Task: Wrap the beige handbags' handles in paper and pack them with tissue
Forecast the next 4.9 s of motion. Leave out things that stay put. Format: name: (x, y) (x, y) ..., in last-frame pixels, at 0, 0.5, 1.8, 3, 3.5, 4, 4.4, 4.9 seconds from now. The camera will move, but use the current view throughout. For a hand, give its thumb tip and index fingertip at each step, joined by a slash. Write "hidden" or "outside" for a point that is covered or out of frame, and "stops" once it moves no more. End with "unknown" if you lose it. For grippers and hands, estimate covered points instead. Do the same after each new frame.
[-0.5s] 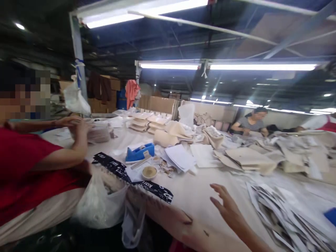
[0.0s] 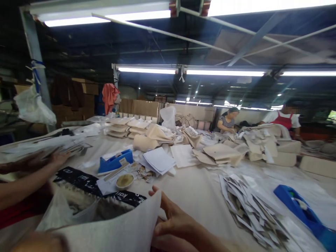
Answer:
white foam tissue sheet: (116, 231) (177, 200) (162, 160) (159, 165) (162, 159) stops
beige handbag with zipper and wrapped straps: (220, 154) (220, 154) (220, 154) (215, 143) (221, 139) (228, 140) (236, 132) (208, 209)
right hand: (158, 240)/(152, 188) (196, 197)/(192, 195) (224, 165)/(217, 155) (223, 144)/(224, 147) (228, 140)/(228, 144) (233, 135)/(234, 139) (242, 109)/(242, 113) (217, 161)/(215, 163)

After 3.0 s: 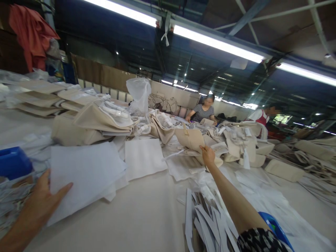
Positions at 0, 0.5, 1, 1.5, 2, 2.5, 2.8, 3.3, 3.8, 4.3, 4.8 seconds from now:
beige handbag with zipper and wrapped straps: (191, 142) (199, 137) (208, 140) (242, 143) hidden outside outside outside outside outside outside
left hand: (70, 178)/(50, 162) (155, 169)/(159, 153) (189, 146)/(188, 145) (189, 111)/(193, 114) (112, 170)/(128, 167) (165, 213)/(180, 222) outside/(125, 219) outside (97, 212)/(104, 194) (129, 164)/(136, 157) (149, 180)/(146, 176)
right hand: (201, 146)/(201, 148) (208, 141)/(207, 145) (216, 135)/(215, 140) (262, 95)/(257, 104) outside outside outside (145, 206)/(146, 203) (158, 181)/(159, 173) (166, 164)/(167, 164) (175, 163)/(175, 163)

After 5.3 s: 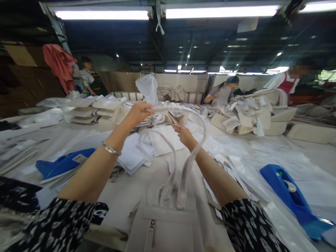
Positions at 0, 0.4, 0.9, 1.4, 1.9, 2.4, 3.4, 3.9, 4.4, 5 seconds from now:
white foam tissue sheet: (131, 151) (131, 151) (131, 151) (81, 138) (148, 250) outside outside outside outside outside
beige handbag with zipper and wrapped straps: (167, 223) (162, 211) (168, 251) stops
left hand: (151, 113)/(151, 113) (158, 122)/(160, 119) (111, 170)/(104, 154) (64, 159)/(67, 149) (121, 242)/(126, 221) (134, 248)/(129, 251) (154, 251)/(169, 235) outside/(174, 236) outside/(141, 243) outside
right hand: (181, 122)/(173, 124) (188, 118)/(184, 106) (206, 143)/(207, 141) (172, 174)/(172, 157) (176, 248)/(193, 191) outside/(186, 232) outside/(183, 230) outside/(182, 227) outside/(150, 229) outside/(147, 235)

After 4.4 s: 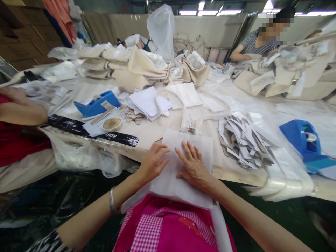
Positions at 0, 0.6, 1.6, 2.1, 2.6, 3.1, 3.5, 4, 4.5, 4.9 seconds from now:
white foam tissue sheet: (184, 168) (182, 169) (187, 158) (186, 159) (182, 170) (181, 172) (181, 172) (184, 177) stops
left hand: (169, 162)/(170, 154) (147, 201)/(151, 194) (192, 145)/(198, 143) (193, 152)/(199, 142) (194, 153)/(201, 141) (193, 153)/(201, 145) (190, 155)/(202, 147) (198, 114)/(194, 110) (198, 108)/(195, 111) (197, 109)/(193, 106)
right hand: (179, 173)/(175, 149) (178, 173)/(173, 152) (192, 149)/(188, 143) (227, 107)/(224, 109) (253, 43)/(242, 53) (246, 81)/(233, 68) (251, 60)/(228, 45) (245, 75)/(216, 56) (296, 135)/(261, 128) (292, 139)/(271, 133)

